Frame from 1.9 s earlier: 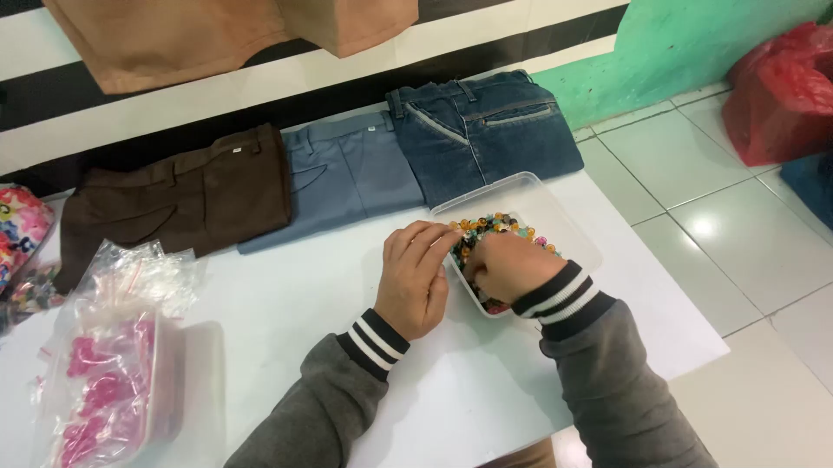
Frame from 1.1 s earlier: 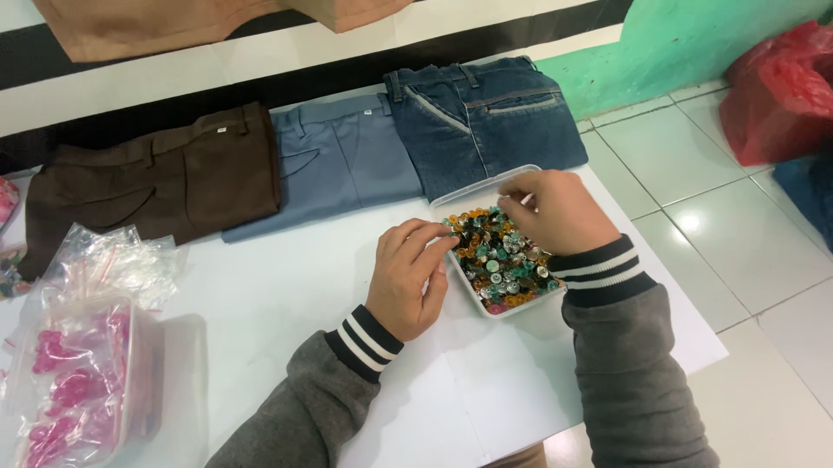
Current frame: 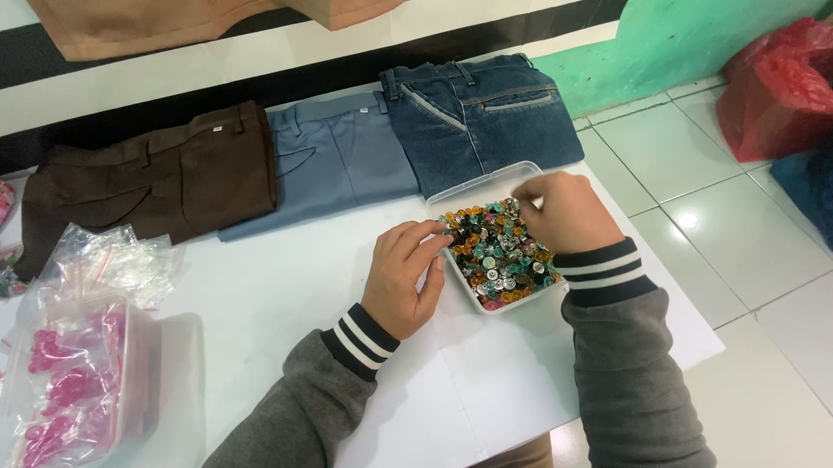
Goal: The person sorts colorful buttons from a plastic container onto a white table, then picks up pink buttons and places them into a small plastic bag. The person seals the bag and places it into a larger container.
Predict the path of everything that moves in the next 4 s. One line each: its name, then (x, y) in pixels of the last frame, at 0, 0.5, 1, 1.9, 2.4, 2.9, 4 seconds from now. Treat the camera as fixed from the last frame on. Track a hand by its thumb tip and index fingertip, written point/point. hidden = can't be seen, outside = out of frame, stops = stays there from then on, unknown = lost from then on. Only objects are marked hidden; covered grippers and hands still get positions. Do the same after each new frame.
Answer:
right hand: (524, 202)/(518, 199) (499, 217)/(496, 200) (507, 231)/(494, 228) (528, 241)/(516, 228) (503, 235)/(502, 218) (504, 227)/(508, 190) (521, 209)/(516, 196)

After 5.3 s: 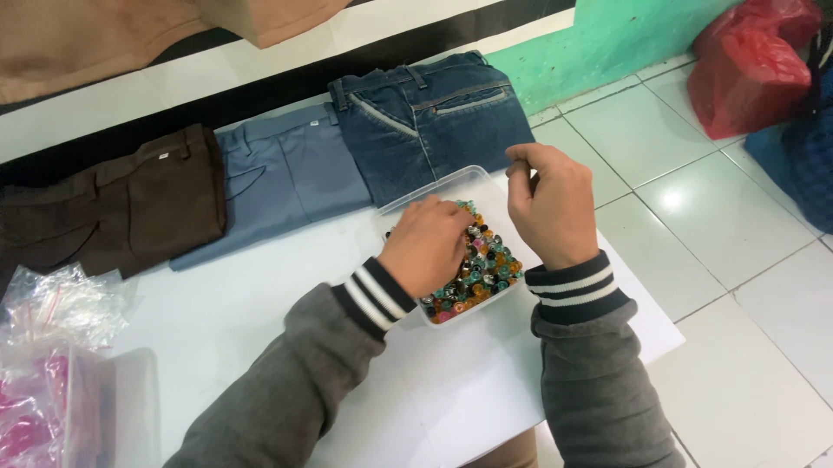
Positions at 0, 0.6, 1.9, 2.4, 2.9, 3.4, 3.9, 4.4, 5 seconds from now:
left hand: (461, 241)/(469, 229) (468, 232)/(464, 210) (498, 286)/(510, 270) (499, 278)/(503, 279) (488, 269)/(497, 263) (450, 239)/(447, 234) (423, 229)/(420, 231) (427, 237)/(423, 237) (416, 232)/(421, 224)
right hand: (525, 165)/(508, 156) (536, 164)/(517, 157) (527, 170)/(509, 165) (523, 174)/(506, 169) (525, 174)/(507, 169) (491, 193)/(481, 177) (461, 246)/(454, 232) (465, 248)/(456, 242) (433, 229)/(422, 218)

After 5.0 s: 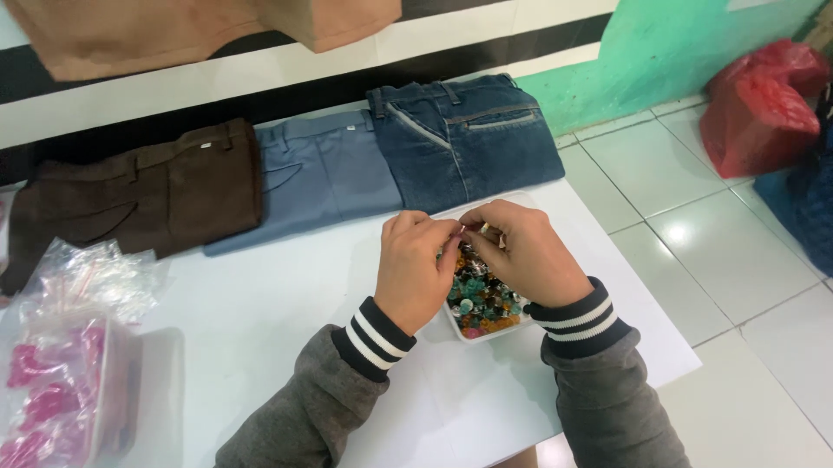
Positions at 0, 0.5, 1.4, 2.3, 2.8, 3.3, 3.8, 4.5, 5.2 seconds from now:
small pink button: (462, 230) (366, 280) (305, 302) stops
small pink button: hidden (374, 274) (314, 303) (315, 303) (312, 299) stops
left hand: (455, 237)/(460, 230) (363, 295)/(366, 281) (300, 318)/(302, 299) (294, 312)/(301, 303) (299, 311)/(300, 296) (308, 307)/(303, 305) (366, 356)/(354, 376) (477, 286)/(479, 263) (472, 272)/(474, 262)
right hand: (474, 236)/(464, 225) (373, 289)/(359, 275) (311, 320)/(306, 301) (309, 314)/(300, 300) (311, 312)/(308, 295) (325, 327)/(326, 306) (462, 285)/(458, 277) (508, 259)/(501, 237) (537, 270)/(527, 260)

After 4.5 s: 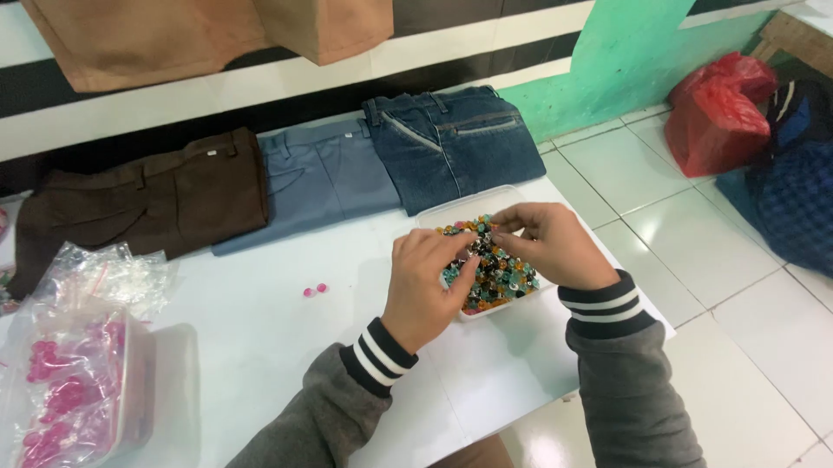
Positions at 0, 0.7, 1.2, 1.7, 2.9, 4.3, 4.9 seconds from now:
small pink button: hidden (468, 247) (470, 251) (471, 255) (301, 312) (310, 304) (310, 304)
small pink button: hidden hidden hidden (483, 247) (324, 298) stops
left hand: (475, 259)/(475, 240) (468, 253)/(470, 244) (466, 258)/(469, 248) (471, 260)/(470, 249) (298, 320)/(296, 313) (306, 310)/(303, 311) (299, 310)/(298, 300)
right hand: (499, 239)/(492, 222) (525, 255)/(515, 247) (516, 248)/(506, 245) (486, 246)/(475, 245) (327, 301)/(323, 296) (320, 304)/(316, 298) (325, 300)/(320, 285)

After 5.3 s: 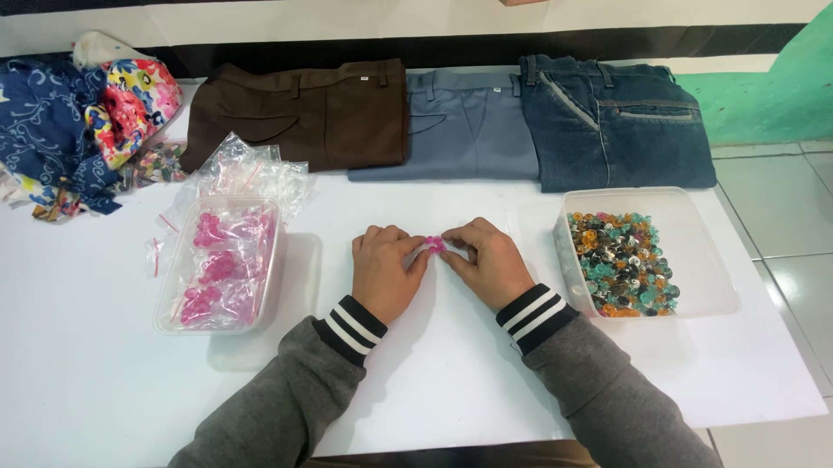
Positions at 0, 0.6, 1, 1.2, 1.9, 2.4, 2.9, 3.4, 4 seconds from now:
left hand: (426, 252)/(423, 244) (429, 266)/(412, 271) (450, 299)/(431, 317) (466, 326)/(448, 348) (626, 291)/(628, 267) (610, 269)/(615, 252) (605, 282)/(601, 291) (593, 248)/(594, 240) (642, 243)/(643, 223)
right hand: (447, 253)/(444, 238) (458, 264)/(465, 256) (467, 296)/(482, 308) (469, 314)/(491, 331) (644, 260)/(633, 242) (643, 292)/(633, 306) (664, 259)/(643, 242) (660, 250)/(642, 238) (673, 238)/(660, 229)

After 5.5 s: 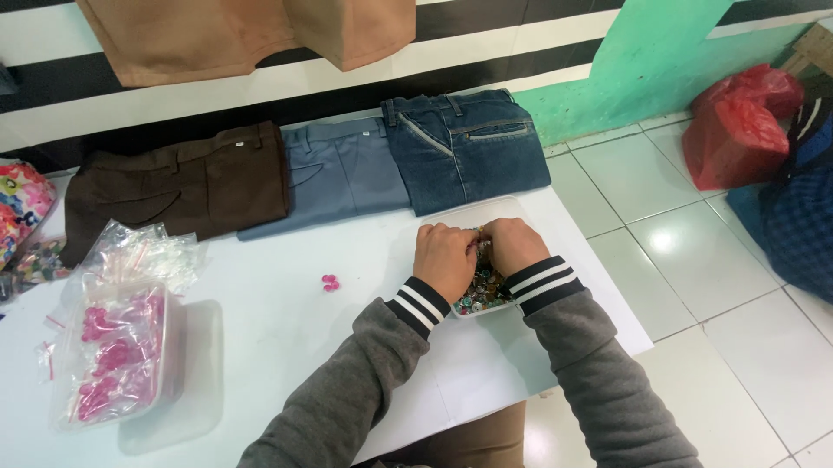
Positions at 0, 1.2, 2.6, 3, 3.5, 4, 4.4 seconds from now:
small pink button: hidden (343, 303) (325, 297) (325, 294) (328, 295) (328, 297) (335, 296)
left hand: (472, 248)/(474, 243) (326, 312)/(323, 303) (322, 305)/(319, 303) (318, 304)/(314, 297) (322, 306)/(319, 300) (312, 306)/(313, 293) (315, 304)/(320, 286)
right hand: (495, 248)/(483, 242) (349, 305)/(343, 297) (334, 299)/(328, 293) (332, 297)/(328, 285) (334, 299)/(328, 291) (338, 298)/(330, 285) (343, 303)/(334, 285)

